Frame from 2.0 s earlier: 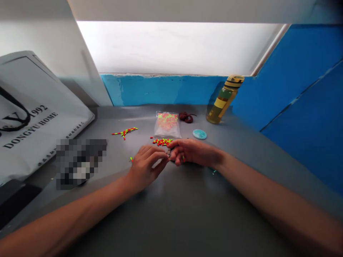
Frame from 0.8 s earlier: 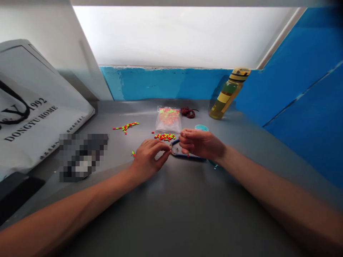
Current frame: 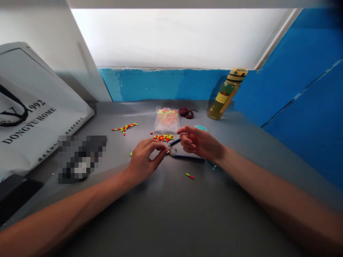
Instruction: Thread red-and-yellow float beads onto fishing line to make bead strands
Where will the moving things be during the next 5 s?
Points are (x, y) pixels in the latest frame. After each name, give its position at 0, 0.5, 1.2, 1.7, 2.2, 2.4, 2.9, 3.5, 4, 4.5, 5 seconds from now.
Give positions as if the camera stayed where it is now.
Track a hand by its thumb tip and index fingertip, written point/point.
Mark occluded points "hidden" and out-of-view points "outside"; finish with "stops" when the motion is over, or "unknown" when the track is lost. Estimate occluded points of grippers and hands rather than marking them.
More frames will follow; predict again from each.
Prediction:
short red-and-yellow bead strand on fishing line: (131, 154) (130, 155) (131, 155) (131, 156) (131, 155) (131, 155) (131, 155) hidden hidden hidden (152, 158)
left hand: (167, 152)/(166, 151) (167, 153)/(167, 152) (165, 152)/(166, 152) (167, 153)/(167, 153) (161, 146)/(162, 147) (157, 144)/(161, 139) (169, 154)/(172, 149) (166, 151)/(167, 149) stops
right hand: (183, 129)/(180, 137) (176, 144)/(176, 149) (178, 135)/(185, 141) (172, 147)/(175, 153) (172, 151)/(172, 154) (174, 148)/(175, 152) (173, 152)/(175, 159) (182, 137)/(185, 143) (181, 133)/(184, 138) (172, 142)/(172, 147) (176, 142)/(174, 145)

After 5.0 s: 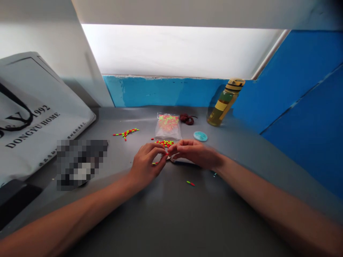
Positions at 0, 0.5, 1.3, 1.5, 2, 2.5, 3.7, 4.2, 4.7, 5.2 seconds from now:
short red-and-yellow bead strand on fishing line: (154, 164) hidden hidden hidden hidden hidden hidden (128, 164) stops
left hand: (166, 156)/(167, 155) (167, 156)/(168, 155) (166, 157)/(168, 156) (164, 152)/(164, 152) (155, 149)/(153, 150) (131, 161)/(132, 164) (131, 156)/(133, 162) (173, 171)/(174, 173) (183, 181)/(190, 175) (183, 179)/(184, 176)
right hand: (178, 148)/(176, 151) (182, 141)/(183, 145) (183, 145)/(185, 147) (181, 144)/(181, 146) (179, 138)/(170, 143) (178, 149)/(171, 142) (184, 145)/(178, 139) (194, 184)/(194, 186) (187, 178)/(188, 179) (186, 179)/(186, 178)

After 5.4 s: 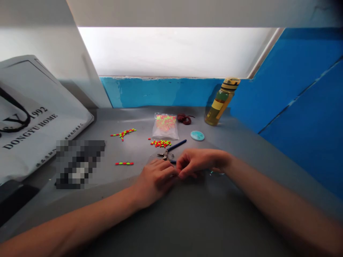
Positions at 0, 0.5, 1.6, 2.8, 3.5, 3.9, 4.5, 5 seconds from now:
short red-and-yellow bead strand on fishing line: (124, 163) (124, 163) (124, 163) (124, 163) (124, 163) (133, 162) (147, 161) (159, 159)
yellow float bead: hidden (155, 148) hidden (165, 156) stops
left hand: (178, 179)/(178, 178) (156, 148)/(154, 149) (167, 161)/(167, 162) (166, 158)/(163, 158) (168, 159)/(166, 161) (168, 159)/(166, 159) stops
right hand: (181, 180)/(181, 178) (194, 180)/(194, 175) (166, 151)/(170, 157) unknown

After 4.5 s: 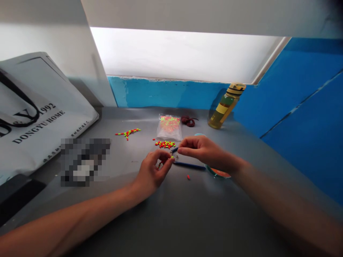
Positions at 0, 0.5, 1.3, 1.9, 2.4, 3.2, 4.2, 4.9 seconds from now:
short red-and-yellow bead strand on fishing line: (154, 161) (166, 160) hidden hidden (130, 162) stops
yellow float bead: (173, 158) (172, 158) (170, 157) (153, 159) (141, 161) (141, 161) hidden hidden
red float bead: (189, 178) (189, 178) (189, 178) (189, 178) hidden hidden (165, 150) (168, 151)
left hand: (173, 160)/(171, 160) (172, 159)/(171, 159) (170, 159)/(167, 162) (140, 163)/(132, 168) (184, 180)/(187, 173) (180, 177)/(181, 174) (166, 152)/(164, 151) (168, 156)/(169, 153)
right hand: (176, 151)/(180, 155) (179, 148)/(183, 152) (186, 132)/(183, 122) (193, 180)/(187, 175) unknown

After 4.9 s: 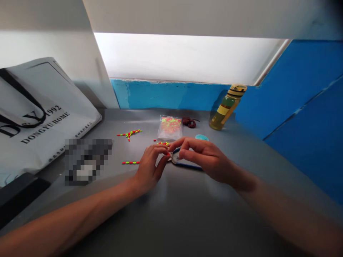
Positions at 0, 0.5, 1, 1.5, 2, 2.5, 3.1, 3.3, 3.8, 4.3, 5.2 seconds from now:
short red-and-yellow bead strand on fishing line: (131, 163) (131, 163) (131, 163) (131, 163) (131, 163) (131, 163) (131, 162) (132, 162) (130, 164) (150, 163) (149, 165)
left hand: (168, 157)/(169, 154) (163, 151)/(164, 150) (167, 154)/(166, 152) (170, 155)/(168, 153) (169, 154)/(168, 152) (169, 155)/(168, 153) (169, 154)/(168, 154) (169, 154)/(168, 153) (171, 156)/(172, 157) (164, 157)/(164, 161) (163, 156)/(163, 160)
right hand: (179, 152)/(181, 161) (185, 141)/(194, 150) (179, 159)/(189, 173) (172, 156)/(171, 156) (187, 130)/(190, 138) (170, 152)/(172, 154) (176, 144)/(177, 148) (179, 140)/(180, 144) (179, 138)/(180, 142) (186, 129)/(186, 136) (193, 126)/(194, 129)

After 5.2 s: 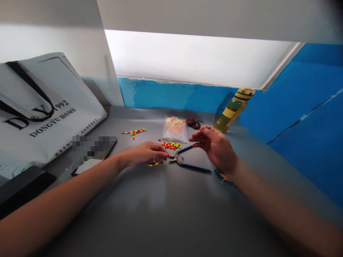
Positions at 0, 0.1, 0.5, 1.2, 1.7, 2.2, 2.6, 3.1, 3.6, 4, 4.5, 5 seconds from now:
blue-handled cutting pliers: (182, 158) (182, 158) (182, 158) (182, 158) (182, 158) (182, 158) (190, 148) (190, 137) (188, 141) (190, 135) (186, 145) (174, 163)
short red-and-yellow bead strand on fishing line: (154, 163) (155, 162) (155, 164) (159, 163) (164, 167) (163, 165) (160, 160) (158, 159) (155, 161) (152, 160) (150, 158) (149, 153)
left hand: (169, 155)/(169, 159) (169, 155)/(168, 159) (169, 154)/(168, 159) (168, 154)/(166, 156) (170, 156)/(169, 157) (167, 153)/(166, 154) (165, 153)/(165, 151) (163, 154)/(163, 151) (161, 154)/(161, 153) (161, 152)/(162, 152) (167, 144)/(163, 153) (160, 136)/(160, 145)
right hand: (201, 126)/(201, 130) (201, 127)/(201, 130) (203, 126)/(202, 130) (199, 129)/(200, 132) (196, 141)/(191, 135) (193, 166)/(186, 164) (192, 152)/(195, 154) (192, 136)/(196, 142) (189, 139)/(193, 149) (194, 130)/(190, 139) (186, 142)/(194, 156) (171, 177)/(166, 169)

